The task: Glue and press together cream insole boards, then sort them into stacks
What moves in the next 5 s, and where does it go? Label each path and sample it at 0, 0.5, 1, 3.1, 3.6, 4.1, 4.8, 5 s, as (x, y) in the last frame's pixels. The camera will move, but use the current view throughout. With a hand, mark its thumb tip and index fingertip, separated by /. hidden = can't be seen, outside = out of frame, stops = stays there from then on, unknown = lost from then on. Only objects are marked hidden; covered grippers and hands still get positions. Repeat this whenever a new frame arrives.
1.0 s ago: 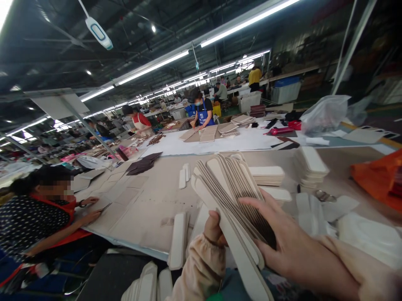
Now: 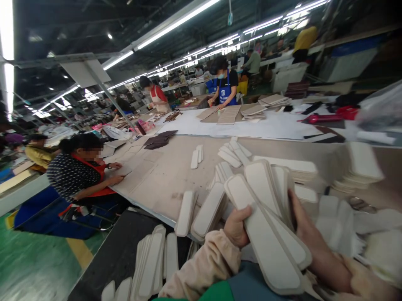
thick bundle of cream insole boards: (271, 216) (287, 212) (269, 233) (264, 223) (269, 236) (275, 231) (228, 225) (227, 223)
few cream insole boards: hidden (195, 209) (169, 213) hidden hidden hidden hidden hidden
left hand: (252, 208)/(258, 203) (192, 194)/(198, 192) (175, 206)/(175, 204) unknown
right hand: (273, 223)/(292, 192) (284, 227)/(315, 197) (287, 262)/(284, 229) (268, 249)/(283, 214) (274, 256)/(276, 226) (272, 252)/(275, 225) (227, 222)/(229, 214) (225, 218)/(229, 212)

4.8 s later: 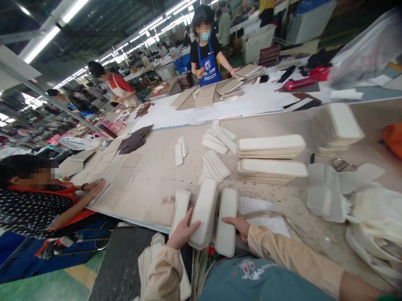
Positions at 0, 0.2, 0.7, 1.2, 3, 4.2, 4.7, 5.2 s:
left hand: (198, 221)/(193, 209) (199, 221)/(198, 207) (199, 221)/(200, 207) (184, 209)/(175, 207) unknown

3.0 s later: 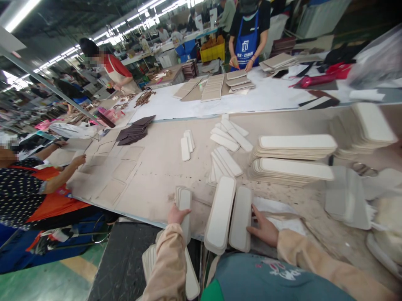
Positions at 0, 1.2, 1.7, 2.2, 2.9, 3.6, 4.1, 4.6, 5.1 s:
right hand: (249, 226)/(252, 204) (242, 199)/(244, 184) (246, 202)/(255, 191) (242, 208)/(247, 199) (241, 207)/(241, 203) (243, 206)/(243, 203) (251, 220)/(251, 209) (266, 224)/(262, 225) (240, 188)/(235, 181)

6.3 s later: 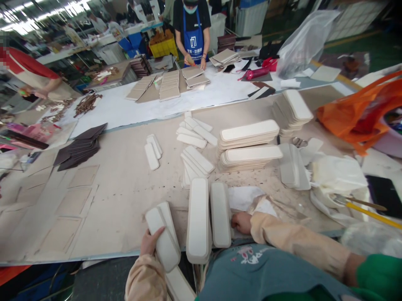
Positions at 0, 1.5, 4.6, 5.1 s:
thick bundle of cream insole boards: (220, 214) (335, 259) outside outside
left hand: (163, 226)/(158, 228) (282, 216)/(324, 215) unknown
right hand: (237, 228)/(234, 231) outside/(355, 229) outside outside

